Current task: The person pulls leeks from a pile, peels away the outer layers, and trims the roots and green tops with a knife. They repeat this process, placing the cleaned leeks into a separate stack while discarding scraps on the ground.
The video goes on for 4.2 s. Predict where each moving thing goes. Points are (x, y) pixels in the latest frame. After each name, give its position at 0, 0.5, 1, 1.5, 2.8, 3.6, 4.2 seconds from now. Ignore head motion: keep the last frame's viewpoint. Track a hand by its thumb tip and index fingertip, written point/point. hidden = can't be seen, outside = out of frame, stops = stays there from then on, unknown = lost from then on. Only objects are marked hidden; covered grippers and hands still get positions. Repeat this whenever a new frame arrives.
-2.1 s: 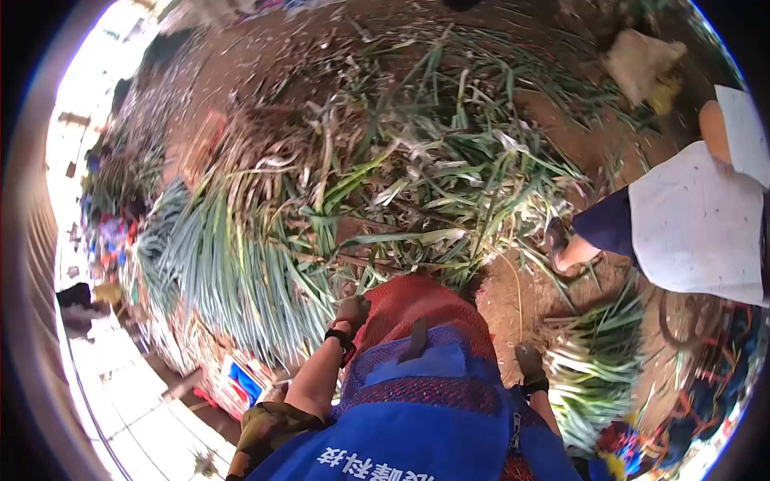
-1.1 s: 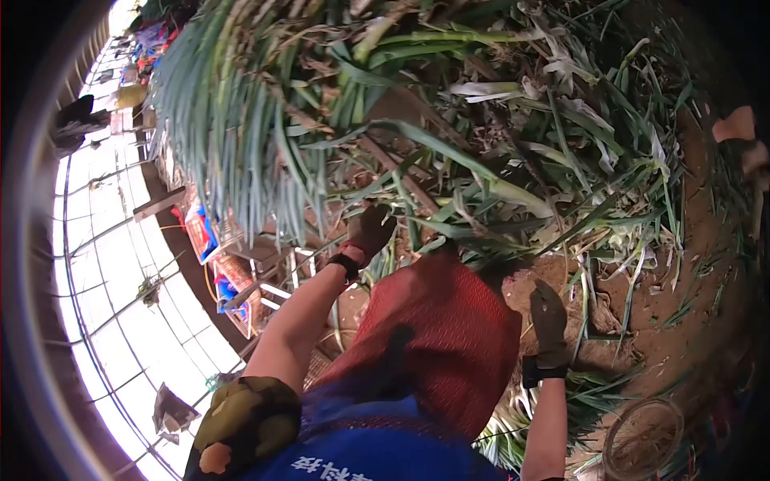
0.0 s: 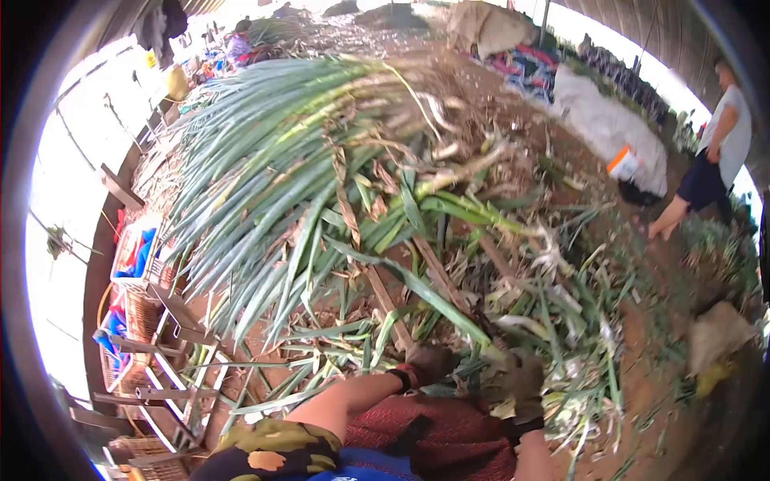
knife-like peeling tool with metal tip: (508, 287) (494, 260) (412, 312) (403, 304) hidden hidden hidden
bunch of unpeeled leeks: hidden hidden hidden (227, 108) (291, 102) (314, 96) (307, 103)
left hand: (456, 363)/(445, 363) (427, 311)/(439, 309) (434, 316)/(446, 314) (381, 358)/(403, 329) (323, 153)/(307, 131) (308, 93)/(296, 92) (296, 131)/(293, 113)
right hand: (509, 353)/(513, 351) (510, 285)/(520, 278) (412, 401)/(447, 361) (394, 370)/(439, 325) (522, 345)/(547, 335) (352, 151)/(355, 151) (342, 130)/(353, 118)

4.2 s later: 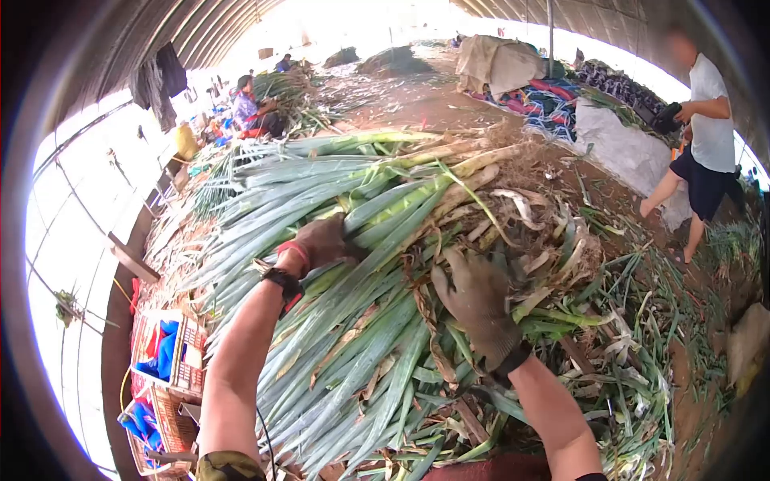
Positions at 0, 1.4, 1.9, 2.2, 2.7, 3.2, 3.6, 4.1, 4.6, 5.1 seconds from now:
bunch of unpeeled leeks: (367, 219) (396, 270) (399, 365) (421, 403) (413, 431) stops
thick leek with long white stalk: hidden (446, 227) (446, 227) (446, 227) (422, 222) (407, 215) (432, 274) (474, 352) (506, 360) (506, 360)
left hand: (355, 256)/(343, 225) (386, 330)/(380, 282) (460, 410)/(461, 391) (501, 459)/(493, 448) (373, 325)/(346, 274) (391, 319)/(370, 288) (427, 387)/(404, 350) (452, 421)/(445, 390) outside/(498, 478) outside
right hand: (436, 274)/(448, 256) (443, 233)/(429, 227) (508, 371)/(519, 337) (528, 415)/(537, 385) (467, 273)/(481, 228) (439, 242)/(455, 213) (473, 294)/(481, 275) (537, 381)/(544, 351) outside/(640, 465) (603, 429)/(607, 423)

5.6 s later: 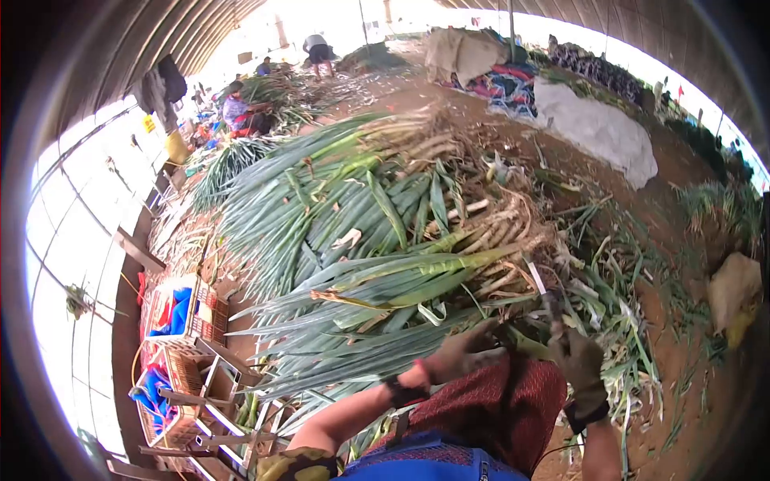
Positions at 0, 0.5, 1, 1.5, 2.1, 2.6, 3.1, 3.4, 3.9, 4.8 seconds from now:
knife-like peeling tool with metal tip: (550, 301) (458, 370) (509, 364) (492, 310) (500, 313) (509, 309) (500, 304) (500, 295) (497, 295) (508, 323)
thick leek with long white stalk: (445, 262) (445, 262) (445, 262) (450, 267) (463, 269) (445, 284) (440, 297) (439, 299) (440, 298) (456, 288)
left hand: (496, 352)/(498, 329) (471, 354)/(474, 361) (498, 333)/(504, 339) (448, 281)/(447, 264) (469, 289)/(462, 277) (437, 313)/(435, 299) (431, 327)/(427, 314) (432, 324)/(429, 313) (431, 328)/(430, 316) (438, 326)/(428, 315)
right hand: (555, 338)/(563, 343) (468, 408)/(490, 365) (501, 412)/(537, 366) (483, 351)/(507, 313) (490, 348)/(517, 314) (495, 343)/(522, 308) (494, 333)/(515, 296) (496, 319)/(515, 281) (494, 316)/(514, 281) (500, 357)/(526, 320)

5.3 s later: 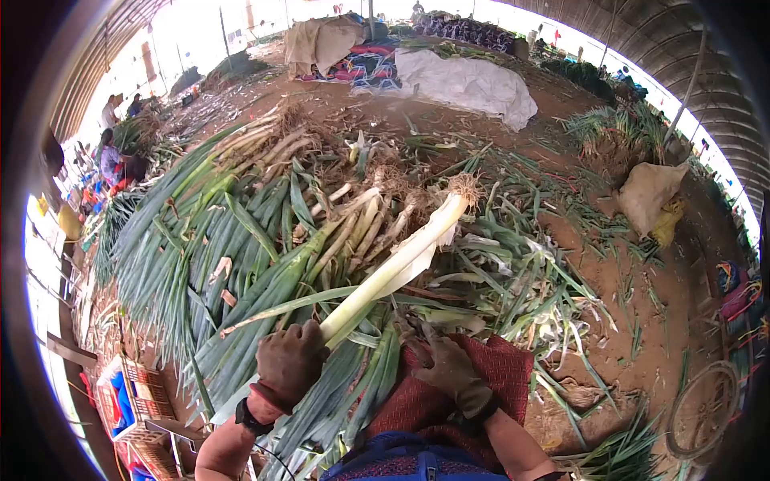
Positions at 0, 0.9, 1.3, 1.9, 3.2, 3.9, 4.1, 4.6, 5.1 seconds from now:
knife-like peeling tool with metal tip: (411, 337) (414, 343) (380, 365) (361, 370) (372, 275) (362, 289) (368, 279) (365, 302) (364, 300)
thick leek with long white stalk: (363, 297) (344, 287) (350, 287) (339, 286) (331, 291) (331, 290) (330, 291) (328, 296) (323, 308)
left hand: (326, 353)/(312, 335) (309, 328)/(324, 329) (324, 338)/(340, 310) (325, 321)/(312, 285) (316, 340)/(315, 307) (315, 342)/(315, 311) (313, 341)/(317, 311) (315, 333)/(316, 312) (312, 341)/(319, 324)
right hand: (416, 372)/(430, 325) (421, 381)/(436, 336) (393, 414)/(401, 366) (374, 411)/(378, 375) (379, 306)/(385, 263) (374, 324)/(379, 284) (377, 308)/(378, 280) (377, 341)/(381, 299) (378, 335)/(383, 291)

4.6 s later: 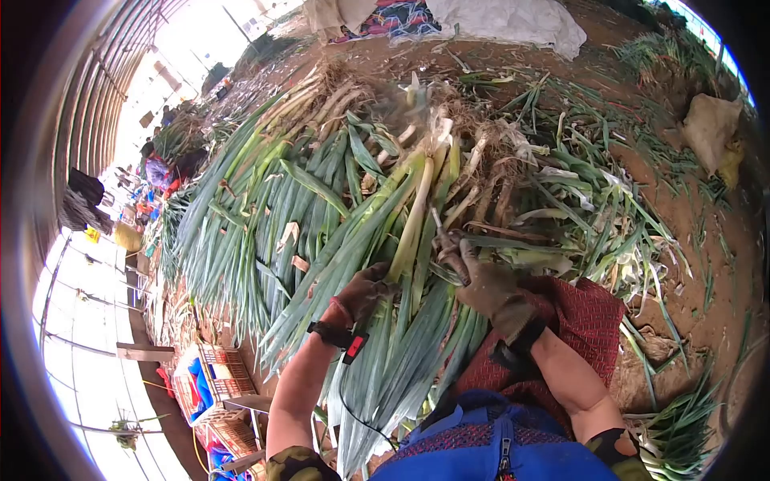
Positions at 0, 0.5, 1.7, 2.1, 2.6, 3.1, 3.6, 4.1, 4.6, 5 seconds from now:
knife-like peeling tool with metal tip: (449, 248) (447, 245) (490, 300) (495, 306) (504, 313) (507, 320) (516, 311) stops
thick leek with long white stalk: (407, 247) (403, 260) (431, 307) (437, 295) (417, 225) (279, 36) (514, 54) (521, 122) stops
slender leek with loose outer skin: hidden hidden hidden hidden (404, 176) (404, 176) (392, 180) (382, 184) (375, 192) (383, 214)
left hand: (396, 288)/(395, 264) (393, 297)/(400, 278) (383, 390)/(411, 362) (400, 373)/(411, 339) (377, 311)/(383, 263) (260, 113)/(270, 25) (486, 30)/(488, 1) (385, 200)/(367, 191) (384, 229)/(366, 212) (398, 248)/(380, 234)
right hand: (464, 290)/(466, 243) (465, 283)/(467, 234) (495, 341)/(507, 280) (501, 347)/(514, 287) (514, 362)/(529, 305) (518, 363)/(532, 308) (522, 360)/(539, 305) (517, 358)/(532, 304) stops

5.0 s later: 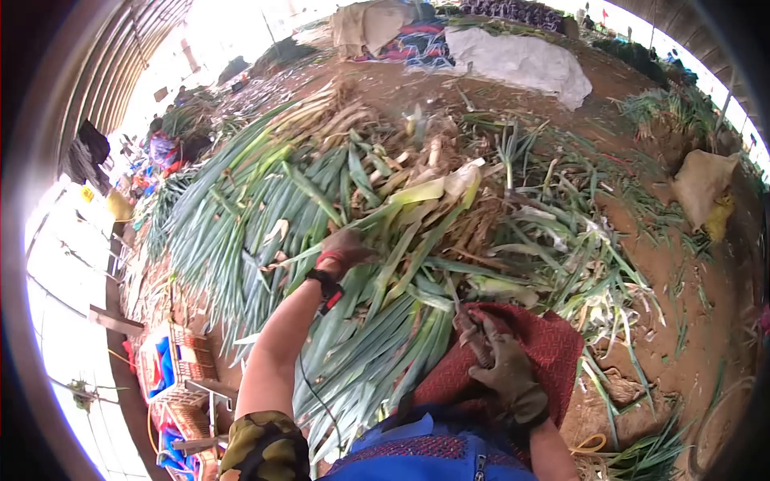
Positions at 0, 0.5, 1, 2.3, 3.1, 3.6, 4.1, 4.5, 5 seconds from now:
knife-like peeling tool with metal tip: (469, 328) (427, 321) (428, 319) (463, 298) (468, 289) (475, 288) (484, 298) (446, 331) (483, 332)
slender leek with loose outer skin: (367, 225) (401, 273) (394, 280) (387, 307) (391, 305) (389, 301) (311, 139) (302, 182) (302, 182)
left hand: (375, 258)/(361, 244) (397, 298)/(385, 273) (392, 306)/(382, 281) (387, 348)/(377, 324) (389, 347)/(378, 325) (387, 340)/(377, 318) (317, 167)/(310, 135) (389, 271)/(394, 271) (447, 323)/(439, 316)
right hand: (472, 370)/(489, 322) (431, 366)/(445, 321) (429, 365)/(445, 321) (460, 338)/(479, 295) (470, 309)/(477, 284) (470, 323)/(484, 282) (481, 341)/(491, 302) (450, 370)/(461, 325) (484, 371)/(501, 324)

